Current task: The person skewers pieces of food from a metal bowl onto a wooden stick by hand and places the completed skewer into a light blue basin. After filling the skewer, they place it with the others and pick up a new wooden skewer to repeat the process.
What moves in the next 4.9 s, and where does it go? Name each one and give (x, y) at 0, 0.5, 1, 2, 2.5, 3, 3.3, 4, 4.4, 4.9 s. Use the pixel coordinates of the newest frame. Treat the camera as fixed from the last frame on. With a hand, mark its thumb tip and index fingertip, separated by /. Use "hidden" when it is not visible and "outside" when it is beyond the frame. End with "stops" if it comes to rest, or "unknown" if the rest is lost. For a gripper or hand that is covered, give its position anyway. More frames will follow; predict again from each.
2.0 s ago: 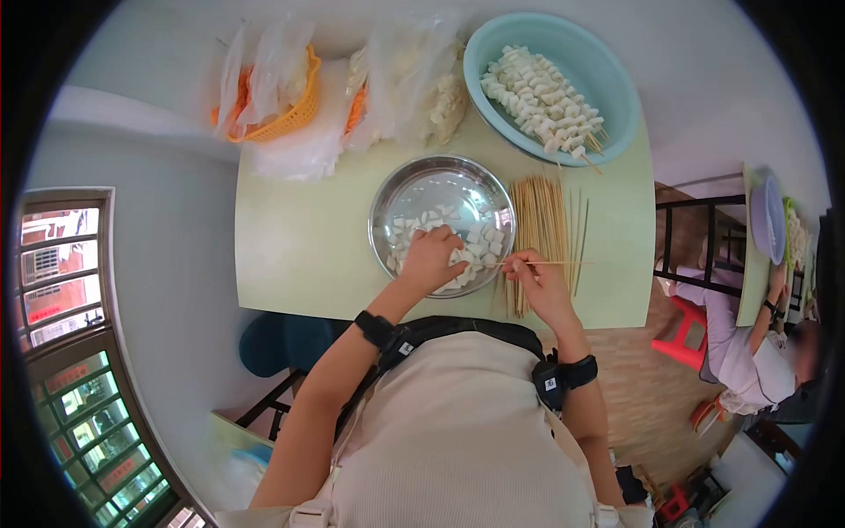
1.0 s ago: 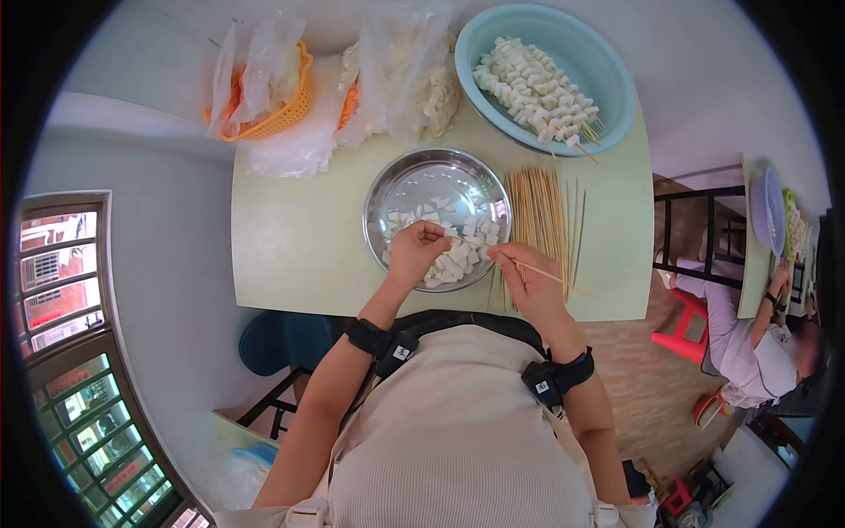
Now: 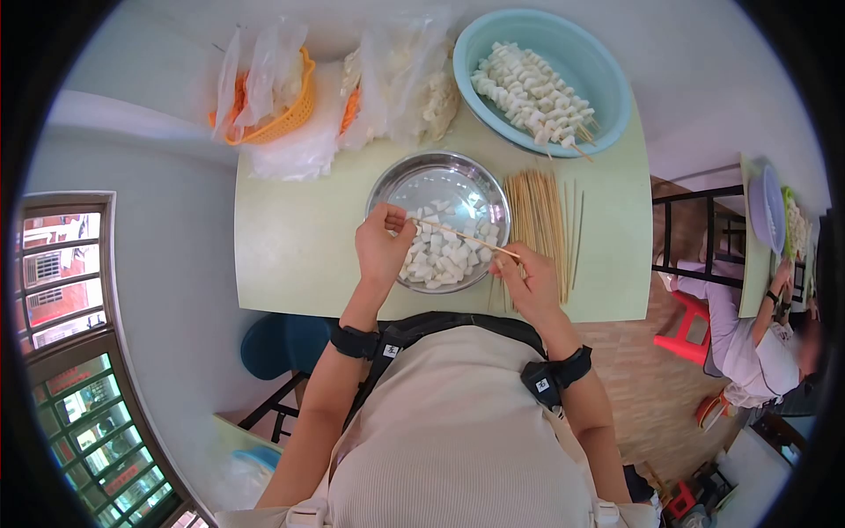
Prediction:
wooden skewer: (462, 235) (455, 243) (452, 251) (463, 259) (515, 227) (575, 256) (558, 262) (554, 278) (520, 284) (471, 240)
white food piece: (411, 220) (408, 229) hidden hidden (544, 224) (626, 270) (618, 272) (600, 295) (554, 303) (511, 255)
left hand: (409, 223)/(402, 218) (401, 229)/(392, 224) (464, 259)/(460, 250) (471, 266)/(473, 254) (416, 251)/(419, 242) (458, 270)/(460, 254) (449, 254)/(446, 247) (446, 243)/(446, 241) (458, 251)/(458, 247) (406, 219)/(403, 215)
right hand: (497, 260)/(498, 261) (501, 261)/(501, 267) (490, 256)/(492, 260) (497, 259)/(490, 263) (555, 240)/(546, 241) (561, 242)/(545, 246) (552, 249)/(537, 255) (514, 260)/(506, 264) (490, 263)/(486, 264) (506, 271)/(509, 266)

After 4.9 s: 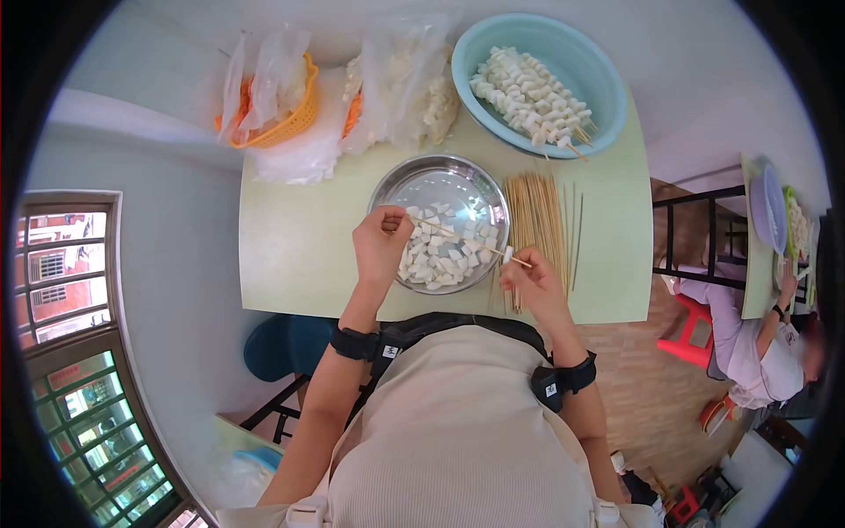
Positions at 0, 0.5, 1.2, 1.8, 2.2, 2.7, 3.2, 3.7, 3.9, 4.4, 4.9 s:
wooden skewer: (469, 240) (453, 237) (450, 247) (463, 242) (532, 250) (567, 257) (546, 254) (542, 237) (536, 239) (522, 245) (452, 221)
white food piece: (508, 255) (496, 253) (488, 249) (504, 250) (572, 250) (624, 261) (607, 249) (604, 240) (599, 244) (581, 261) (491, 228)
white food piece: (412, 220) (403, 211) (473, 246) (489, 246) (556, 251) (612, 259) (594, 250) (588, 238) (582, 243) (563, 257) (476, 225)
white food piece: hidden hidden hidden hidden hidden hidden hidden (446, 232) (445, 231) (441, 227) (406, 211)
left hand: (406, 219)/(403, 216) (404, 218)/(397, 213) (471, 258)/(463, 245) (422, 228)/(419, 211) (471, 256)/(472, 251) (464, 268)/(461, 258) (460, 268)/(458, 258) (445, 240)/(442, 234) (445, 236)/(439, 231) (442, 232)/(435, 226) (404, 217)/(399, 212)
right hand: (504, 270)/(507, 265) (503, 267)/(503, 269) (491, 264)/(493, 265) (511, 257)/(507, 261) (506, 251)/(494, 255) (571, 247)/(553, 253) (549, 243)/(533, 251) (538, 228)/(523, 235) (529, 231)/(515, 236) (507, 238)/(497, 241) (485, 262)/(494, 244)

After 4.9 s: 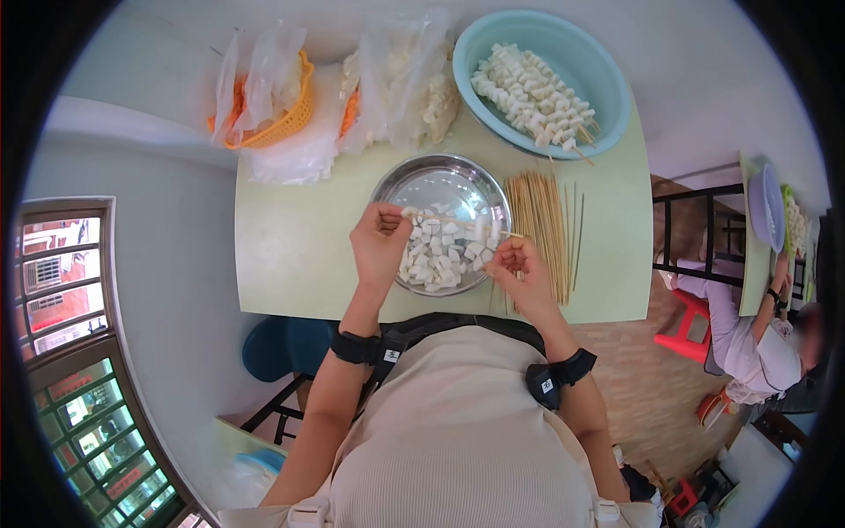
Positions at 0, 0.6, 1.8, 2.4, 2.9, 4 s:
wooden skewer: (456, 224) (438, 230) (529, 253) (547, 254) (530, 259) (513, 266)
white food piece: (495, 231) (490, 246) (578, 257) (599, 259) (583, 270) (562, 287)
white food piece: (479, 228) (478, 243) (565, 257) (586, 258) (571, 267) (548, 280)
white food piece: (408, 214) (455, 236) (551, 256) (575, 259) (560, 265) (538, 277)
left hand: (406, 221)/(401, 215) (453, 244)/(447, 236) (474, 260)/(478, 250) (447, 263)/(452, 251) (449, 249)/(440, 240) (447, 248)/(442, 238)
right hand: (489, 265)/(498, 247) (497, 255)/(491, 276) (506, 245)/(488, 250) (542, 244)/(529, 252) (523, 249)/(510, 256) (498, 260)/(492, 264)

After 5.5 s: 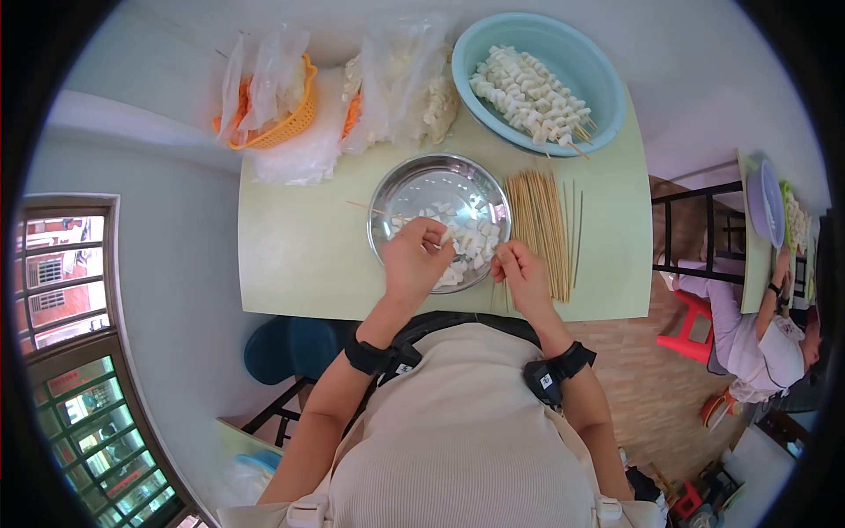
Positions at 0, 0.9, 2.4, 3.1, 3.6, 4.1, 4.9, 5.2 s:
wooden skewer: (428, 228) (512, 257) (541, 249) (510, 248) (436, 231) (432, 234) (449, 233) (462, 236)
white food piece: (488, 247) (562, 255) (591, 254) (555, 258) (486, 244) (478, 249) (494, 240) (506, 238)
white food piece: (477, 244) (548, 256) (577, 253) (539, 256) (473, 241) (466, 246) (481, 240) (494, 238)
white food piece: (466, 240) (537, 256) (566, 251) (529, 253) (462, 238) (456, 243) (472, 238) (483, 237)
white food piece: (446, 235) (525, 256) (554, 250) (517, 251) (452, 235) (446, 240) (461, 236) (473, 238)
white food piece: hidden hidden (451, 239) (462, 237) (402, 225) (433, 240) (451, 235) (461, 237)
left hand: (448, 244)/(441, 233) (469, 258)/(477, 250) (450, 245)/(445, 241) (459, 244)/(454, 240) (394, 228)/(388, 227) (423, 238)/(416, 236) (439, 239)/(428, 229) (421, 243)/(426, 236)
right hand: (501, 250)/(493, 262) (497, 256)/(481, 250) (527, 244)/(513, 243) (482, 251)/(482, 230) (489, 258)/(484, 270) (491, 255)/(485, 279) (508, 246)/(502, 271) (515, 247)/(501, 264)

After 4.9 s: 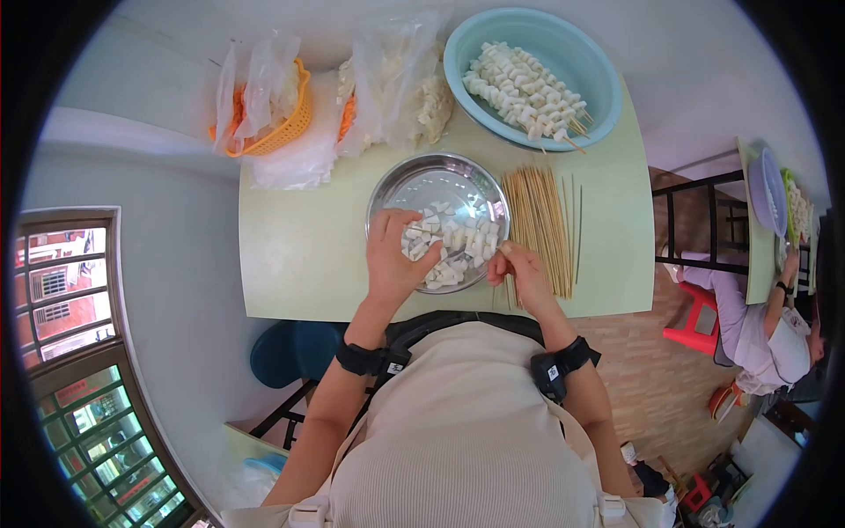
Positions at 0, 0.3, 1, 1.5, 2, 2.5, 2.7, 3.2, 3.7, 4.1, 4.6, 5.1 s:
wooden skewer: (446, 234) (459, 236) (541, 245) (515, 254) (505, 259) (499, 264) (493, 261) (447, 241) (445, 243) (437, 245) (474, 248) (512, 239)
white food piece: (491, 239) (503, 236) (586, 246) (563, 265) (552, 271) (537, 278) (531, 276) (503, 254) (501, 256) (493, 256) (520, 252) (567, 235)
white food piece: (478, 239) (491, 236) (574, 245) (549, 262) (539, 269) (525, 275) (519, 273) (491, 251) (489, 253) (482, 253) (508, 251) (555, 236)
white food piece: (469, 238) (481, 236) (565, 245) (538, 259) (529, 266) (516, 271) (510, 268) (480, 248) (478, 250) (471, 251) (497, 251) (545, 236)
white food piece: (458, 236) (470, 237) (554, 246) (528, 257) (519, 264) (507, 267) (501, 264) (470, 247) (469, 249) (462, 249) (487, 251) (534, 238)
white food piece: (448, 235) (458, 237) (543, 244) (515, 254) (506, 259) (494, 264) (490, 260) (459, 244) (458, 246) (452, 246) (475, 248) (524, 238)
white food piece: hidden hidden hidden (430, 237) (432, 237) (436, 240) (456, 243) (425, 235) (446, 242) (443, 244) (465, 246) (512, 237)
left hand: (435, 240)/(424, 230) (418, 244)/(423, 237) (434, 246)/(437, 232) (426, 245)/(421, 236) (432, 244)/(424, 237) (437, 248)/(432, 240) (456, 250)/(451, 242) (416, 235)/(409, 232) (437, 245)/(428, 239) (445, 250)/(436, 244) (418, 247)/(421, 239) (442, 248)/(444, 240)
right hand: (506, 244)/(500, 270) (513, 245)/(500, 262) (533, 238)/(528, 240) (498, 251)/(498, 250) (488, 260)/(489, 259) (479, 267)/(478, 262) (474, 267)/(474, 252) (505, 243)/(495, 266) (502, 243)/(490, 259) (494, 244)/(485, 261) (525, 236)/(521, 264) (506, 238)/(494, 242)

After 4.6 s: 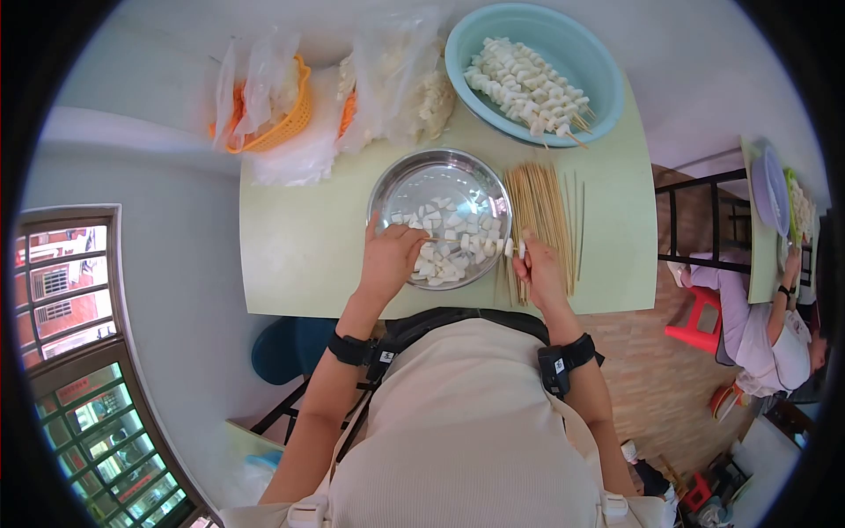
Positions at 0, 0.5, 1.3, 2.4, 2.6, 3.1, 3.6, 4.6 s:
wooden skewer: (475, 244) (514, 235) (518, 246) (513, 254) (508, 250) (446, 232) (439, 227) (433, 226)
white food piece: (522, 248) (569, 232) (574, 251) (559, 262) (556, 258) (493, 243) stops
white food piece: (510, 247) (557, 233) (560, 251) (545, 260) (543, 256) (481, 241) stops
white food piece: (499, 247) (547, 233) (548, 249) (535, 257) (532, 253) (471, 240) stops
white food piece: (488, 247) (536, 234) (537, 249) (524, 257) (520, 253) (461, 236) stops
white food piece: (477, 244) (526, 234) (526, 247) (512, 254) (509, 250) (451, 233) stops
white food piece: (466, 242) (514, 233) (514, 245) (502, 251) (498, 247) (439, 232) stops
white food piece: hidden hidden (436, 236) (439, 237) (440, 237) (410, 227) (414, 223) (429, 224)
left hand: (419, 243)/(422, 235) (444, 244)/(445, 236) (436, 243)/(429, 240) (436, 242)/(430, 241) (437, 243)/(433, 240) (405, 231)/(398, 228) (408, 223)/(404, 214) (423, 232)/(419, 225)
right hand: (528, 232)/(523, 260) (507, 234)/(496, 238) (502, 252)/(503, 244) (487, 257)/(490, 251) (484, 254)/(489, 248) (491, 243)/(486, 228) (500, 241)/(480, 235) (496, 243)/(490, 234)

